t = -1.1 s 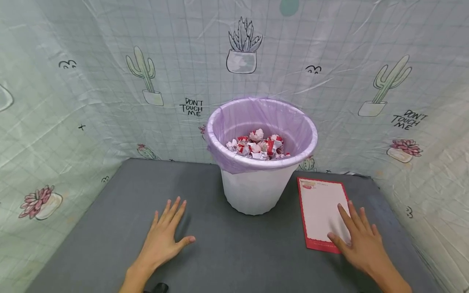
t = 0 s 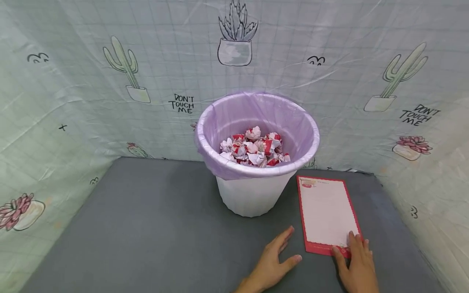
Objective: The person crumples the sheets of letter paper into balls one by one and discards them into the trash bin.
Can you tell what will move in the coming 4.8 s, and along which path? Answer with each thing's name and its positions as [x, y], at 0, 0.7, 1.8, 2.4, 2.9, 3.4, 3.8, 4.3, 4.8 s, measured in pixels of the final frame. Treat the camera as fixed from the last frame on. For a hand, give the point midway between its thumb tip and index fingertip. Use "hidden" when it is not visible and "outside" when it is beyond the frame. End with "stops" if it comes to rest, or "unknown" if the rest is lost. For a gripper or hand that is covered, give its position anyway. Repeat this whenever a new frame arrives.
red-bordered letter paper sheet: [328, 214] [323, 216] [313, 225] [309, 238] [279, 238] [279, 250] [282, 233] [272, 235] [271, 231]
left hand: [295, 243] [292, 238] [291, 236] [290, 256] [275, 240] [260, 214] [261, 214] [253, 211] [267, 225]
right hand: [343, 241] [337, 245] [318, 251] [317, 233] [292, 237] [301, 233] [300, 228] [285, 231] [280, 233]

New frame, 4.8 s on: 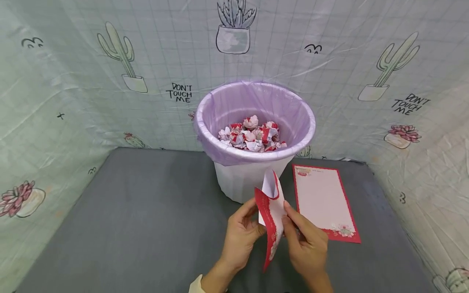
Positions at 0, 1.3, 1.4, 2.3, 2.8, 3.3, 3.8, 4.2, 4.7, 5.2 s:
red-bordered letter paper sheet: [271, 216] [256, 219] [265, 226] [290, 237] [294, 238] [281, 243] [278, 242] [268, 229] [260, 234] [242, 227]
left hand: [267, 210] [249, 204] [257, 211] [278, 241] [277, 247] [267, 250] [273, 239] [263, 234] [258, 235] [237, 220]
right hand: [281, 217] [260, 237] [265, 233] [291, 238] [295, 239] [284, 241] [278, 232] [268, 213] [259, 222] [246, 224]

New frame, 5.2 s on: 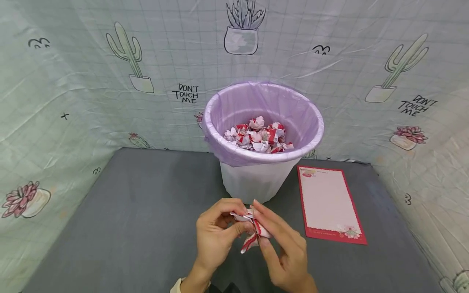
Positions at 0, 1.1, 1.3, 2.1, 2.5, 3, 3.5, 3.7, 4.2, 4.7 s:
red-bordered letter paper sheet: [254, 228] [267, 226] [273, 226] [260, 230] [273, 229] [282, 226] [271, 234] [265, 234] [262, 235] [257, 230]
left hand: [247, 221] [255, 231] [263, 237] [263, 233] [268, 244] [269, 233] [262, 256] [254, 255] [258, 249] [254, 234]
right hand: [258, 225] [278, 234] [283, 231] [274, 236] [275, 232] [287, 215] [279, 222] [272, 230] [263, 237] [265, 229]

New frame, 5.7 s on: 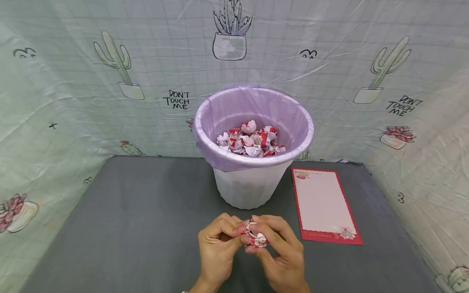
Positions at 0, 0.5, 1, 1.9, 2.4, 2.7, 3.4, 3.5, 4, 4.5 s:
red-bordered letter paper sheet: [254, 235] [269, 245] [257, 235] [257, 242] [256, 242] [252, 220] [262, 230] [261, 231] [253, 233] [257, 239]
left hand: [245, 239] [259, 257] [251, 244] unknown
right hand: [249, 238] [271, 234] [262, 226] [264, 241] [259, 243] [257, 219] [271, 223] [270, 225] [258, 238] [253, 250]

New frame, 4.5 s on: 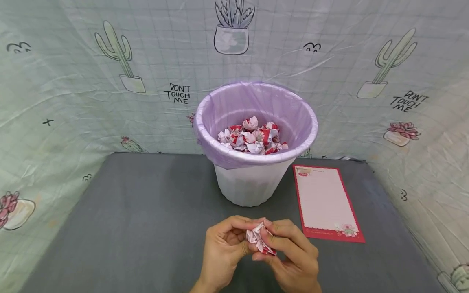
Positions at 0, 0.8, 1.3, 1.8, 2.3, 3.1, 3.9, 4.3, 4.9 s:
red-bordered letter paper sheet: [260, 238] [260, 224] [262, 224] [261, 228] [270, 233] [260, 232] [260, 235] [255, 233] [249, 226]
right hand: [257, 249] [263, 221] [267, 216] [263, 228] [270, 231] [262, 233] [256, 240] [255, 242] [254, 229]

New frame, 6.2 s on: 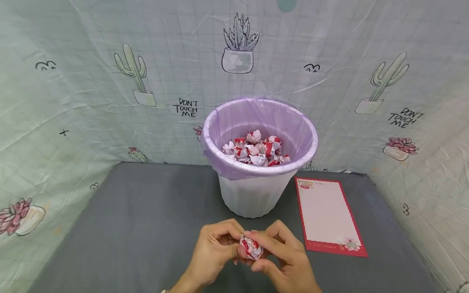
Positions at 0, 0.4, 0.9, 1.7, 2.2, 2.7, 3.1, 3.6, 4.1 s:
red-bordered letter paper sheet: [251, 247] [259, 246] [263, 238] [290, 210] [309, 149] [305, 122] hidden hidden hidden
left hand: [244, 250] [254, 249] [262, 240] [250, 187] [221, 139] [221, 141] stops
right hand: [249, 249] [259, 245] [254, 241] [284, 212] [305, 148] [301, 121] [295, 123] [301, 125] [327, 154]

